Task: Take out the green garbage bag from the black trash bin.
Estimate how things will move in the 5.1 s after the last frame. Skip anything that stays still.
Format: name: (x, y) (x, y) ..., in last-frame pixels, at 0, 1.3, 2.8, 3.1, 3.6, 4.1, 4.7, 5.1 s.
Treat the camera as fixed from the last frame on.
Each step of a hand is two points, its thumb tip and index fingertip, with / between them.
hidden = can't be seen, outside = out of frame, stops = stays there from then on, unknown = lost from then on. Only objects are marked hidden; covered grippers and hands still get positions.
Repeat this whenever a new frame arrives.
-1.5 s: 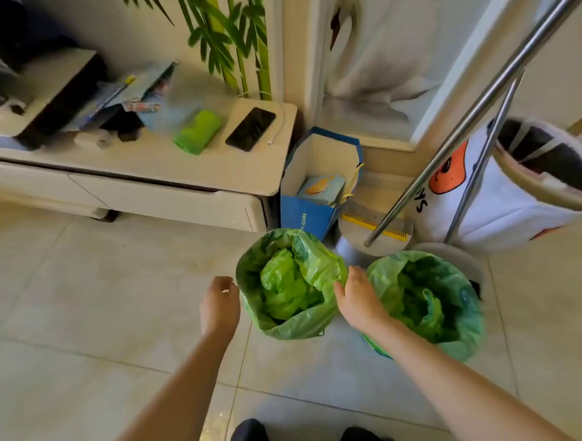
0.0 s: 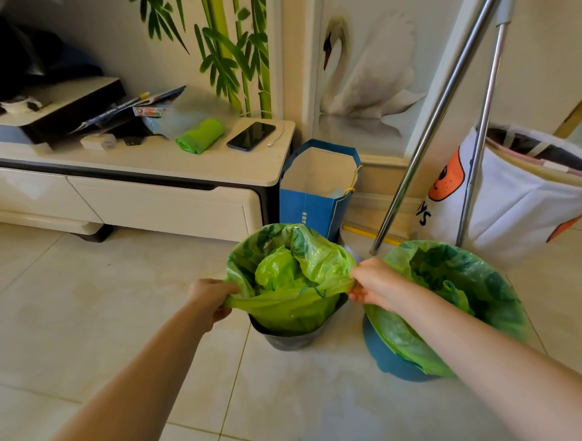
green drawstring garbage bag: (289, 280) (290, 267) (295, 269) (292, 251) (298, 195) (355, 301) (309, 427) (281, 361)
left hand: (238, 294)/(235, 291) (216, 224)/(219, 227) (222, 258)/(238, 250) (209, 218)/(230, 212) (151, 108)/(187, 94) outside (174, 296)/(175, 324) (155, 303)/(167, 310)
right hand: (353, 280)/(347, 276) (346, 206)/(343, 222) (365, 211)/(347, 204) (365, 167)/(348, 162) (435, 52)/(402, 36) outside (442, 299)/(475, 331) (391, 320)/(379, 324)

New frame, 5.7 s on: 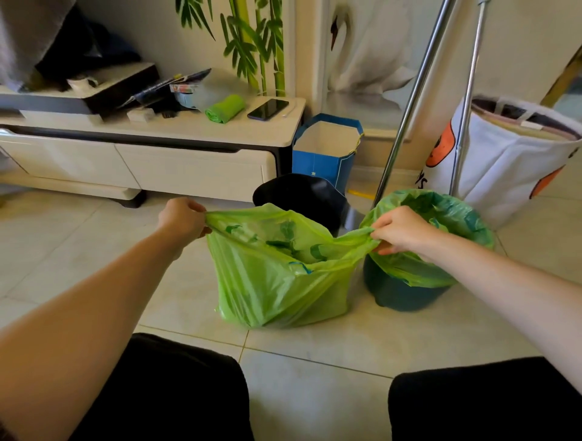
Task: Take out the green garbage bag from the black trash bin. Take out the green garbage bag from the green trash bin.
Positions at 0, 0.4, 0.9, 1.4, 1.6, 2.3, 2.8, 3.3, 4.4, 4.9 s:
green drawstring garbage bag: (284, 268) (278, 272) (272, 274) stops
green drawstring garbage bag: (427, 236) (427, 236) (427, 236) (428, 235) (427, 236) (430, 232) (434, 218) (432, 224) (511, 115) (524, 206)
left hand: (200, 217)/(203, 215) (242, 205)/(252, 201) (346, 206)/(352, 206) (371, 225)/(367, 230) (376, 224)/(366, 229) (376, 214)/(371, 217) (366, 177)/(370, 177) (360, 213)/(356, 217) (404, 33)/(431, 17) (375, 75)/(384, 62)
right hand: (374, 237)/(368, 237) (377, 229)/(371, 231) (449, 233)/(441, 238) (491, 243)/(498, 242) (490, 244)/(485, 249) (486, 226)/(493, 236) (504, 218)/(509, 213) (510, 244)/(505, 238) outside outside

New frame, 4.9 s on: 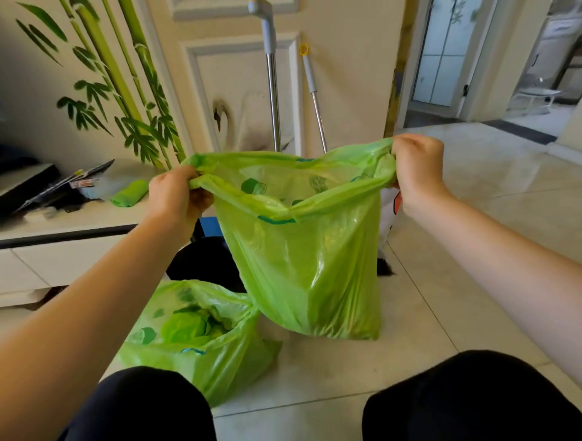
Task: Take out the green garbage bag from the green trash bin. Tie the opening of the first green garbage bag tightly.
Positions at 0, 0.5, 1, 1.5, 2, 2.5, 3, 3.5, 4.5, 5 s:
green drawstring garbage bag: (305, 244) (300, 312) (293, 315) (294, 314) (292, 317) (292, 315) (292, 310) (293, 310) (285, 306) (277, 309)
left hand: (197, 179)/(198, 172) (220, 283)/(225, 286) (224, 290)/(224, 288) (290, 325)/(290, 310) (274, 313)/(286, 314) (279, 325)/(282, 309) (274, 297)/(276, 295) (271, 297)/(278, 292) (260, 220)/(262, 217) (267, 221)/(269, 216)
right hand: (397, 154)/(404, 156) (372, 262)/(369, 266) (363, 275)/(364, 279) (309, 267)/(305, 262) (305, 273)/(301, 269) (305, 267)/(300, 268) (306, 260)/(305, 256) (309, 252)/(310, 253) (305, 198)/(305, 202) (286, 215)/(286, 218)

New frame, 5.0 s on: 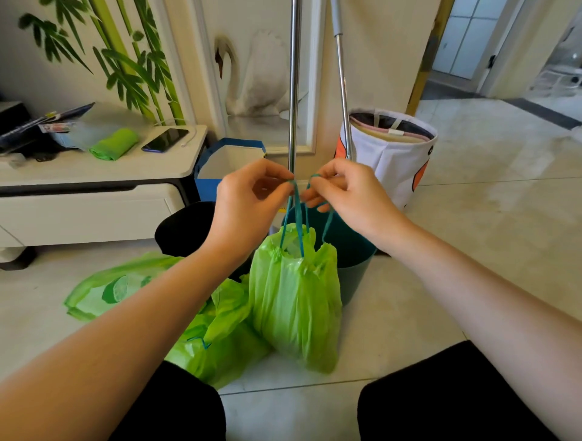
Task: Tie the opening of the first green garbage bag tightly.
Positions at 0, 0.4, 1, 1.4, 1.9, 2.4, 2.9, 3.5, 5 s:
green drawstring garbage bag: (296, 298) (294, 298) (315, 312) (315, 318) (308, 315) (303, 316) (301, 315) (301, 318) (298, 321)
left hand: (288, 184)/(291, 177) (280, 200)/(291, 187) (342, 259)/(329, 251) (324, 259)/(321, 274) (312, 258)/(308, 249) (307, 287)/(322, 249) (295, 230)/(306, 245) (317, 269)/(327, 260) (302, 257)/(305, 258)
right hand: (313, 178)/(312, 182) (305, 196)/(303, 202) (313, 173)/(311, 178) (326, 163)/(322, 167) (318, 174)/(305, 158) (327, 169)/(319, 150) (353, 162)/(343, 151) (309, 173)/(300, 168) (301, 266)/(291, 259)

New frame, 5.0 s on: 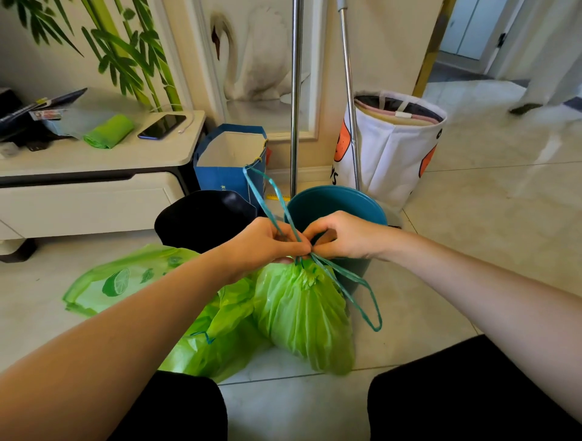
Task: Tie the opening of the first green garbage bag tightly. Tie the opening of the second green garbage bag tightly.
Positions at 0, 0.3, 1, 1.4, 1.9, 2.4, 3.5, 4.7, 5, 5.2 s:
green drawstring garbage bag: (182, 309) (182, 309) (182, 309) (182, 309) (182, 309) (182, 309) (182, 309) (182, 309) (172, 319) (170, 319)
green drawstring garbage bag: (305, 314) (304, 314) (304, 315) (305, 319) (307, 320) (304, 317) (309, 315) (280, 314) stops
left hand: (308, 247)/(311, 248) (301, 247)/(303, 247) (303, 257)/(298, 251) (300, 252)/(297, 245) (304, 251)/(307, 246) (298, 246)/(301, 243) (305, 298)/(304, 298) (94, 287)/(101, 278) (87, 293)/(73, 269) (70, 298)/(73, 301)
right hand: (307, 256)/(296, 249) (305, 262)/(294, 253) (307, 253)/(301, 252) (303, 251)/(305, 256) (310, 240)/(307, 240) (313, 227)/(314, 224) (355, 209)/(347, 209) (215, 261)/(222, 265) (211, 283)/(229, 267) (226, 281)/(234, 276)

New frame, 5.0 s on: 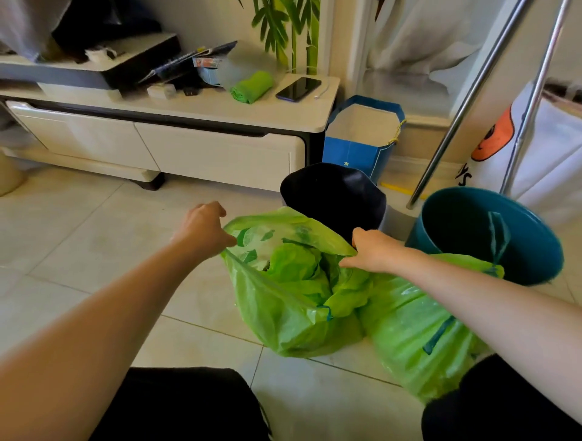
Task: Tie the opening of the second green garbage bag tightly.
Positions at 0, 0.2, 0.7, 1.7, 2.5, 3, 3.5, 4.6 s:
green drawstring garbage bag: (296, 286) (295, 286) (304, 275) (293, 277) (298, 282) (305, 290) (303, 295) (325, 342)
left hand: (232, 240)/(222, 214) (219, 239)/(219, 242) (206, 217)/(208, 223) (314, 312)/(329, 284) (317, 295)/(311, 291) (300, 255)/(294, 258) (283, 217)/(275, 221) (310, 134)/(310, 133)
right hand: (338, 263)/(358, 252) (351, 265)/(364, 264) (361, 216)/(364, 222) (307, 203)/(313, 194) (294, 215)/(294, 218) (307, 191)/(307, 196) (334, 174)/(336, 185) (326, 119)/(319, 135)

